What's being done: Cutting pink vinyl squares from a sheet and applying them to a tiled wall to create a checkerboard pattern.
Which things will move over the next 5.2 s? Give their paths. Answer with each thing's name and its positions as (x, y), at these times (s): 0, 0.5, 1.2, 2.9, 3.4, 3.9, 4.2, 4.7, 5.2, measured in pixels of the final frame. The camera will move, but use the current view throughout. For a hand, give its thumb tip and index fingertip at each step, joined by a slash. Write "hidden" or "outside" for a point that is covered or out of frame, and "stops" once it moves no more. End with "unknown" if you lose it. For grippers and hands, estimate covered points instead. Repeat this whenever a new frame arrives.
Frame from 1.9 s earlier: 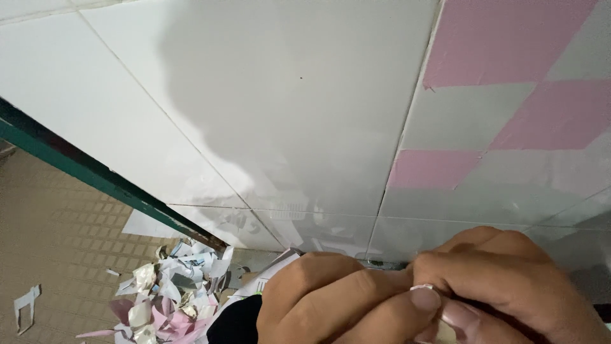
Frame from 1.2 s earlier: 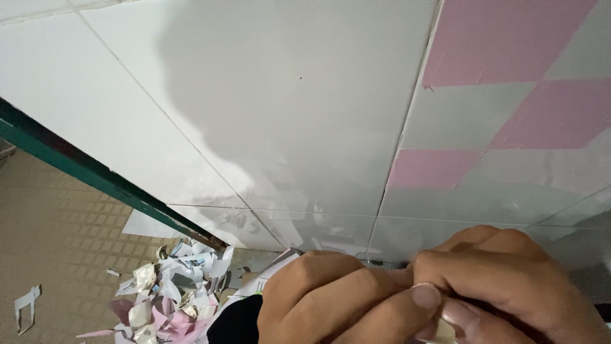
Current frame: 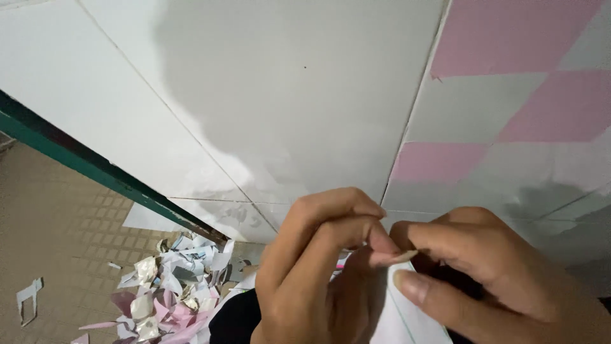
pink vinyl square: (409, 311) (423, 327) (437, 323) hidden hidden (522, 181) (490, 216) (429, 284) (420, 330)
white backing paper: (406, 315) (421, 329) (436, 326) hidden hidden outside (125, 341) outside hidden
left hand: (374, 216)/(391, 254) (408, 267)/(416, 292) (429, 239)/(422, 288) unknown
right hand: (396, 279)/(373, 289) (401, 266)/(397, 283) (421, 265)/(452, 300) unknown

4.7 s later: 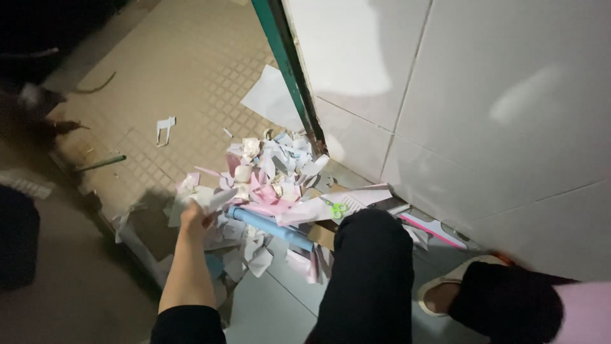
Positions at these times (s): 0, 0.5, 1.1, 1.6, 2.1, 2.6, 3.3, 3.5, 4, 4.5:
pink vinyl square: (584, 313) outside outside outside outside outside outside outside outside outside
left hand: (191, 201)/(198, 209) (370, 264)/(366, 248) outside outside unknown
right hand: (476, 179)/(472, 183) outside outside outside unknown

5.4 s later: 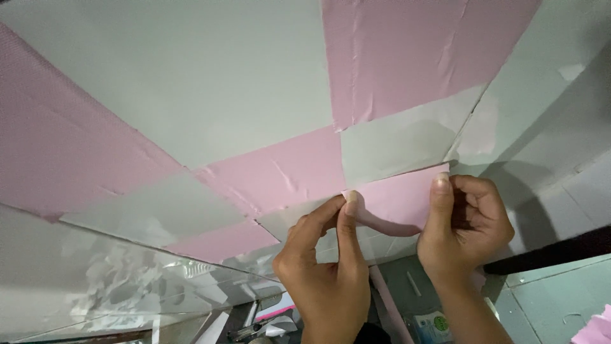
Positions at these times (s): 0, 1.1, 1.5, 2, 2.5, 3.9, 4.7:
left hand: (350, 204)/(356, 203) (353, 202)/(350, 199) (350, 207)/(351, 201) (351, 202)/(350, 198) (352, 203)/(351, 198) (357, 204)/(353, 206) (365, 191)/(345, 209)
right hand: (442, 181)/(443, 188) (436, 178)/(439, 177) (445, 184)/(446, 184) (444, 177)/(443, 179) stops

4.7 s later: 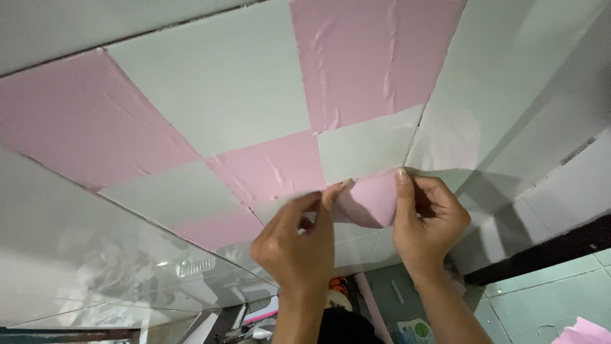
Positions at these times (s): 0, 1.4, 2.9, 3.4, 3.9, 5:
pink vinyl square: (368, 199) (382, 201) (276, 237) stops
white slotted plastic scraper: hidden hidden hidden outside outside (433, 258)
left hand: (337, 186)/(320, 199) (403, 164)/(302, 122) outside outside outside (261, 291)/(284, 275)
right hand: (403, 176)/(402, 178) (404, 177)/(399, 187) (344, 288)/(343, 288) unknown

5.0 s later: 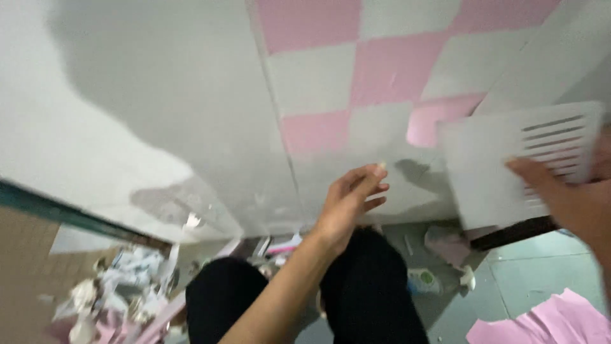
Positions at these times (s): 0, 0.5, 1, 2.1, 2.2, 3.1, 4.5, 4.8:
pink vinyl square: (434, 121) (435, 104) (439, 111) (434, 119) (432, 118) (432, 115) (429, 123) (429, 123)
white slotted plastic scraper: (517, 164) (495, 89) (467, 85) (455, 89) (443, 94) (432, 115) (535, 155) (488, 124)
left hand: (375, 170)/(379, 171) (431, 131)/(428, 146) (432, 133)/(423, 147) (435, 132)/(419, 137) (434, 133)/(420, 135) (421, 147)/(407, 140) (416, 152)/(416, 161) (414, 155)/(417, 168)
right hand: (507, 162)/(525, 146) (492, 104)/(585, 80) (471, 100)/(549, 70) (458, 98)/(532, 79) (451, 104)/(521, 85) (439, 119)/(493, 111) (535, 148)/(552, 161) (488, 125)/(498, 145)

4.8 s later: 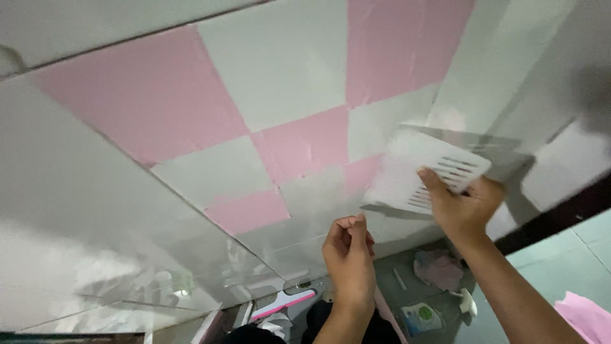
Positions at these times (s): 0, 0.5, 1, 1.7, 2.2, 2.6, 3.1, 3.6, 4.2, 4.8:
white slotted plastic scraper: (423, 173) (412, 177) (431, 168) outside outside outside outside outside outside hidden
pink vinyl square: hidden hidden hidden outside outside outside outside outside (329, 244) (341, 224)
left hand: (357, 217)/(362, 232) (353, 217)/(359, 232) (353, 243)/(357, 260) outside outside outside outside outside (320, 262)/(309, 256) (319, 228)/(316, 229)
right hand: (424, 173)/(440, 191) (412, 174)/(427, 182) (425, 166)/(448, 187) outside outside (312, 341)/(316, 341) outside outside (348, 261)/(358, 258) (347, 213)/(352, 223)

